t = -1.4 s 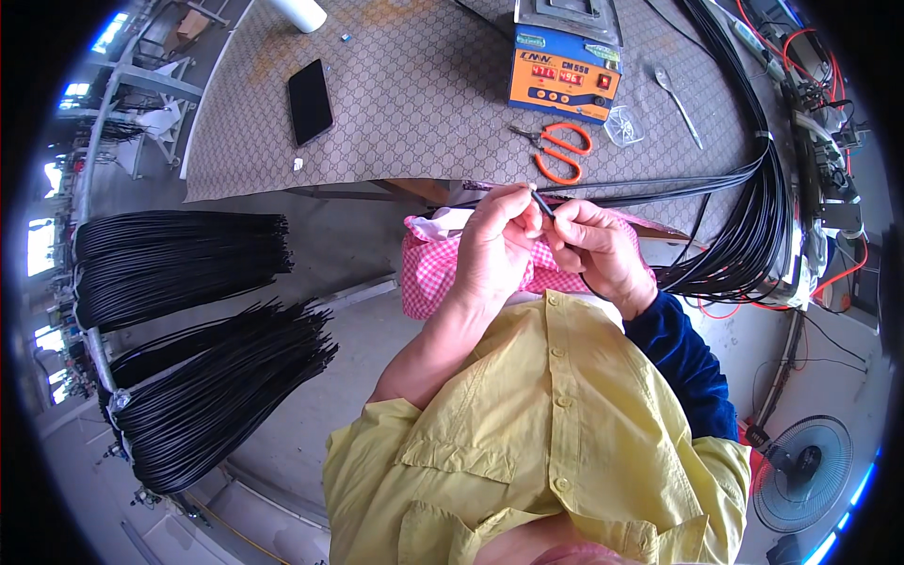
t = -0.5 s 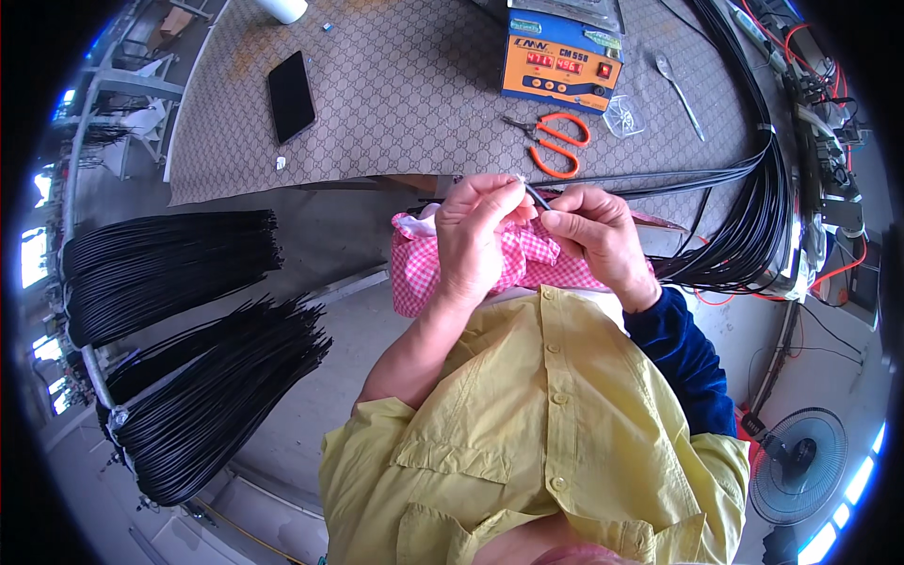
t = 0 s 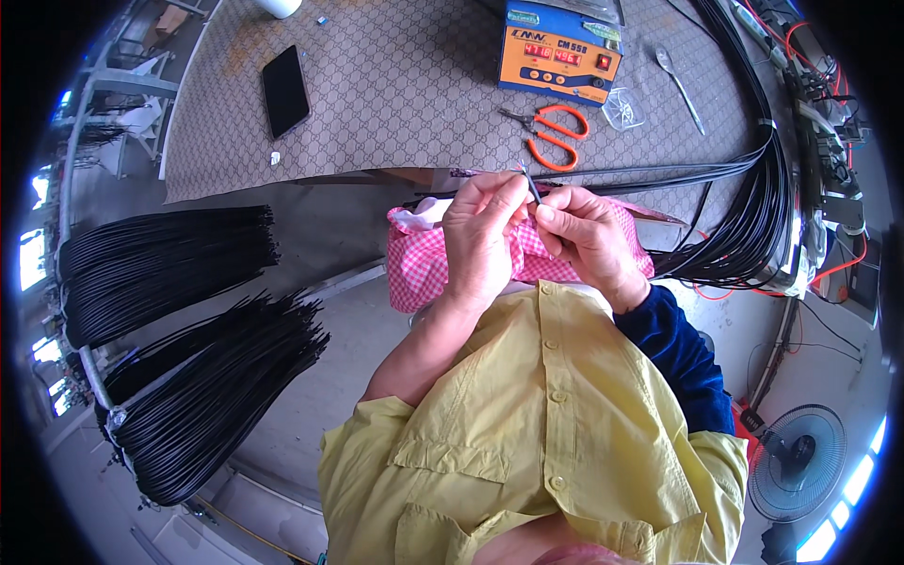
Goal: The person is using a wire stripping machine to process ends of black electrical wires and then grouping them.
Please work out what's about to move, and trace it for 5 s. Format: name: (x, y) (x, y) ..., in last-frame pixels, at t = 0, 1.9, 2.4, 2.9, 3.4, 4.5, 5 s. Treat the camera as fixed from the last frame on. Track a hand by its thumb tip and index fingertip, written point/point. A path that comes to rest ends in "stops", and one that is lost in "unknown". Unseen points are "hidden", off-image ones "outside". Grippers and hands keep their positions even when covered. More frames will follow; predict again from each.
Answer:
black electrical wire: (535, 195) (534, 190) (546, 186) (554, 179) (591, 168) (647, 117) (655, 120)
left hand: (512, 183)/(518, 177) (490, 169)/(513, 172) (488, 152)/(521, 165) (510, 151)/(533, 168) (526, 150)/(543, 157) (512, 179)/(526, 179) (511, 184)/(523, 182)
right hand: (548, 208)/(545, 213) (546, 208)/(546, 208) (562, 199)/(556, 198) (576, 180)/(563, 194) (610, 164)/(597, 170) (658, 119)/(664, 124) (662, 123)/(665, 123)

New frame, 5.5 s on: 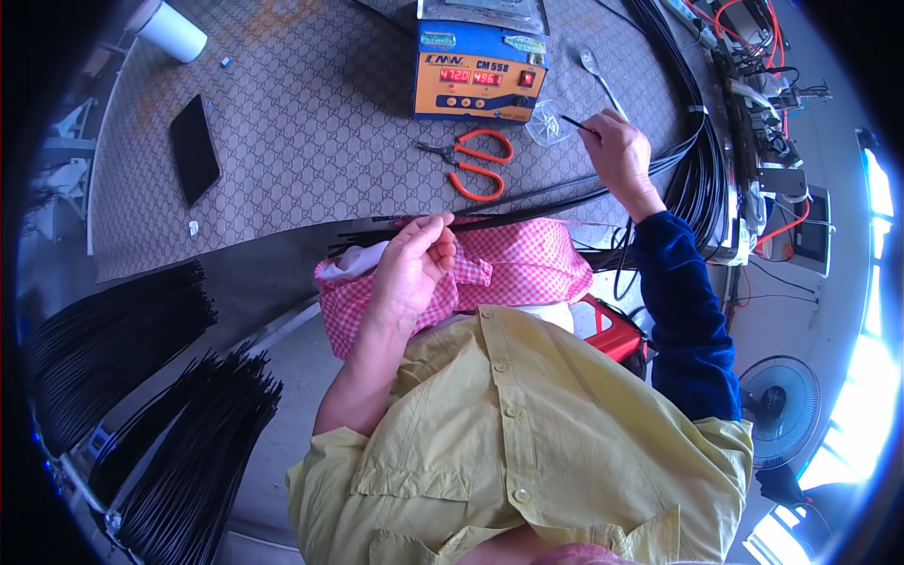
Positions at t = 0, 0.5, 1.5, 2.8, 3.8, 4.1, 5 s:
black electrical wire: (578, 126) (556, 16) (519, 6) outside outside outside outside
right hand: (586, 130)/(590, 130) (570, 28)/(566, 19) (526, 9)/(524, 6) outside outside outside outside

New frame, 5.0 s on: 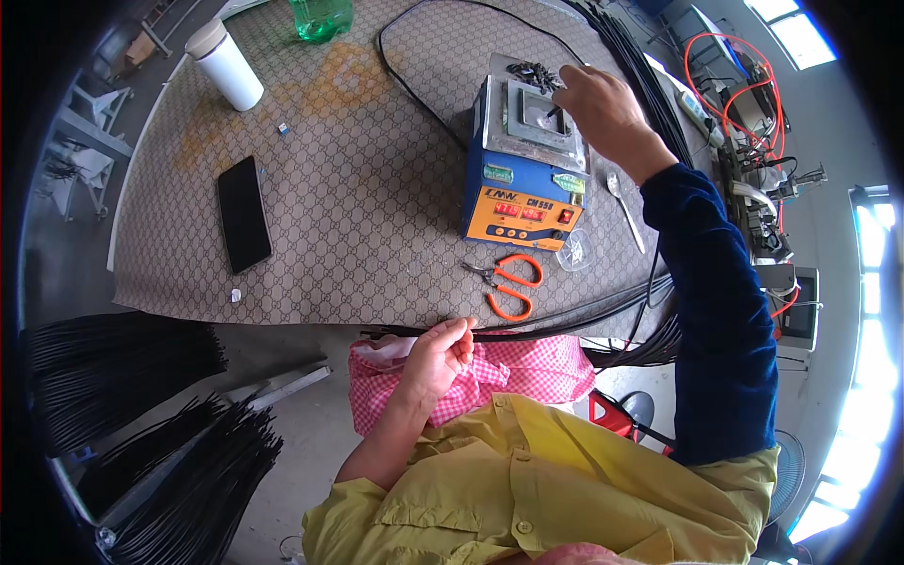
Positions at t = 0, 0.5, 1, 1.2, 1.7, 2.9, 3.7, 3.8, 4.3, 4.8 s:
black electrical wire: (557, 109) (558, 108) (559, 107) (572, 109) (572, 116) (581, 155) (569, 136) (568, 136) (568, 123) (581, 128)
right hand: (570, 102)/(566, 100) (571, 101)/(567, 102) (575, 95)/(570, 93) (585, 101)/(581, 98) (586, 110)/(580, 107) (599, 166)/(586, 159) (579, 144)/(571, 133) (579, 144)/(571, 133) (588, 135)/(576, 127) (593, 139)/(584, 126)

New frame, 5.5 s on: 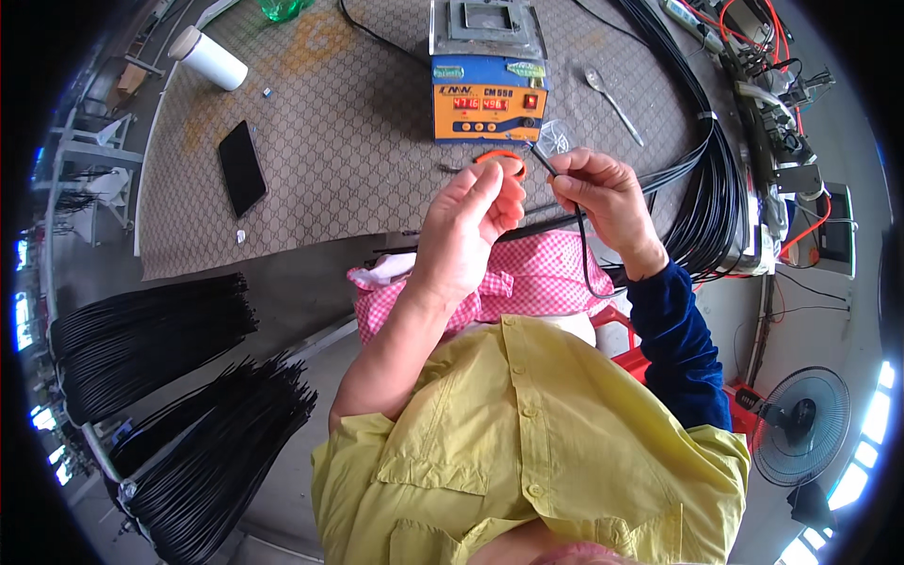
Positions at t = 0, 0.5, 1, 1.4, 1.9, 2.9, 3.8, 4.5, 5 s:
black electrical wire: (548, 167) (539, 200) (543, 209) (550, 225) (576, 243) (523, 262) (467, 272) stops
orange-handled scissors: (497, 161) (497, 161) (497, 161) (497, 161) (497, 161) (497, 161) (527, 249) (519, 262) (514, 261)
left hand: (488, 167)/(515, 167) (486, 184)/(511, 193) (491, 186)/(511, 201) (505, 192)/(523, 211) (529, 207)/(553, 219) (501, 230)/(517, 223) (451, 228)/(463, 218) stops
right hand: (561, 181)/(554, 166) (554, 217)/(547, 198) (562, 222)/(554, 206) (568, 235)/(551, 222) (595, 248)/(569, 241) (543, 228)/(535, 228) (520, 229)/(495, 247) (504, 252)/(489, 268) (498, 249)/(499, 272)

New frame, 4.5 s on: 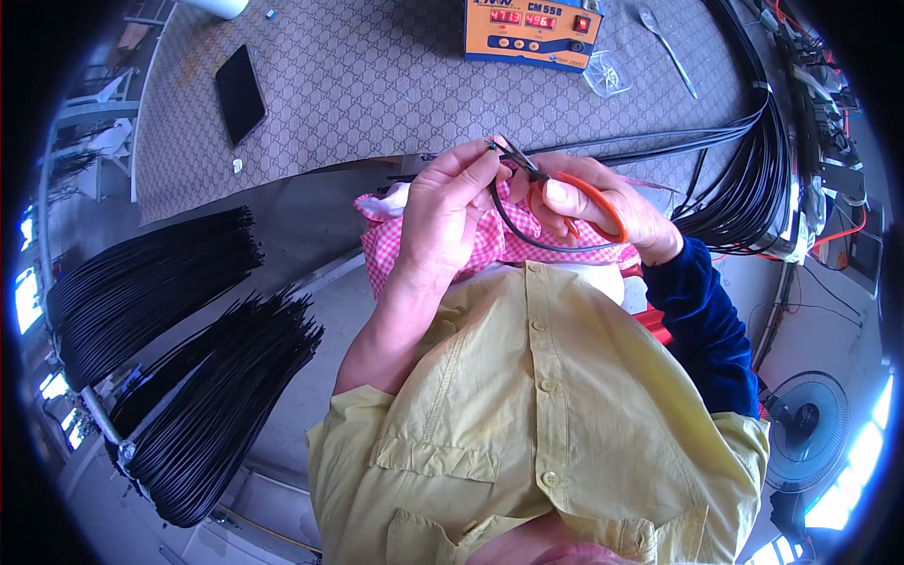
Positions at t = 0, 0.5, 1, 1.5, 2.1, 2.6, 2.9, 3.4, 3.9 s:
black electrical wire: (499, 206) (497, 205) (494, 206) (495, 207) (497, 205) (503, 194) (518, 184) (528, 181) (539, 184)
orange-handled scissors: (568, 199) (562, 197) (562, 195) (566, 204) (568, 178) (529, 107) (536, 109) stops
left hand: (484, 153)/(496, 142) (486, 155)/(493, 142) (484, 157)/(491, 141) (483, 157)/(491, 147) (479, 154)/(489, 141) (479, 155)/(494, 139) (491, 152)/(508, 138) (475, 139)/(514, 150) (489, 142)/(526, 151)
right hand: (548, 185)/(525, 203) (541, 180)/(535, 209) (544, 169)/(528, 213) (548, 186)/(537, 214) (539, 164)/(535, 157) (528, 126)/(526, 114) (525, 203)/(524, 195) (537, 201)/(545, 199) (546, 207)/(553, 205)

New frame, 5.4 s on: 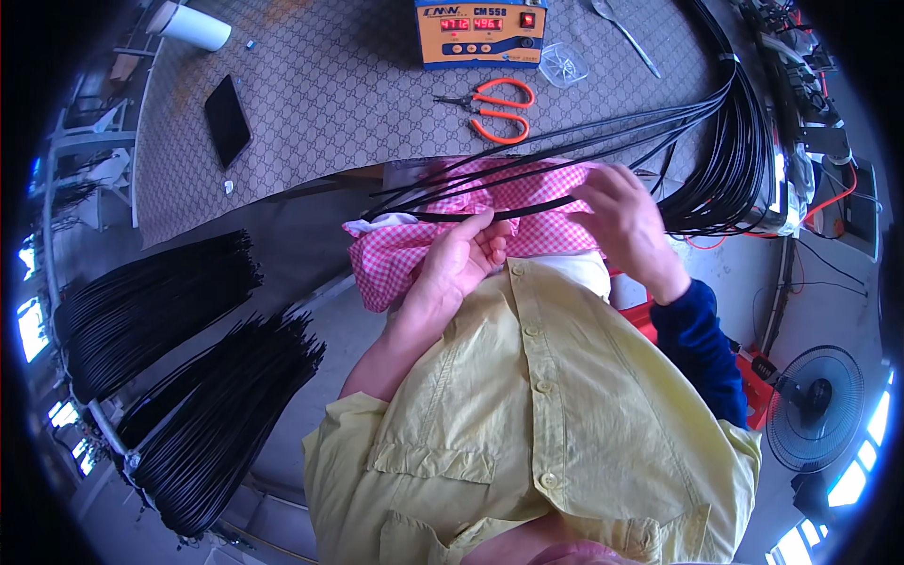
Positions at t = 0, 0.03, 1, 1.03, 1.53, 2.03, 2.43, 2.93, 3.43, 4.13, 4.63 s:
black electrical wire: hidden hidden (479, 220) (479, 220) (487, 228) (482, 215) (490, 208) (489, 196) (487, 189) stops
left hand: (486, 209)/(497, 218) (486, 211)/(497, 220) (441, 209)/(460, 192) (441, 209)/(461, 192) (467, 210)/(466, 195) (432, 167)/(446, 192) (459, 193)/(464, 183) (452, 179)/(469, 171) (452, 182)/(459, 171) (434, 165)/(460, 178) (439, 173)/(461, 175)
right hand: (582, 216)/(588, 201) (564, 212)/(570, 193) (501, 231)/(506, 234) (502, 230)/(508, 234) (490, 228)/(498, 229) (501, 226)/(505, 239) (508, 215)/(509, 229) (511, 202)/(502, 210) (499, 203)/(505, 205) stops

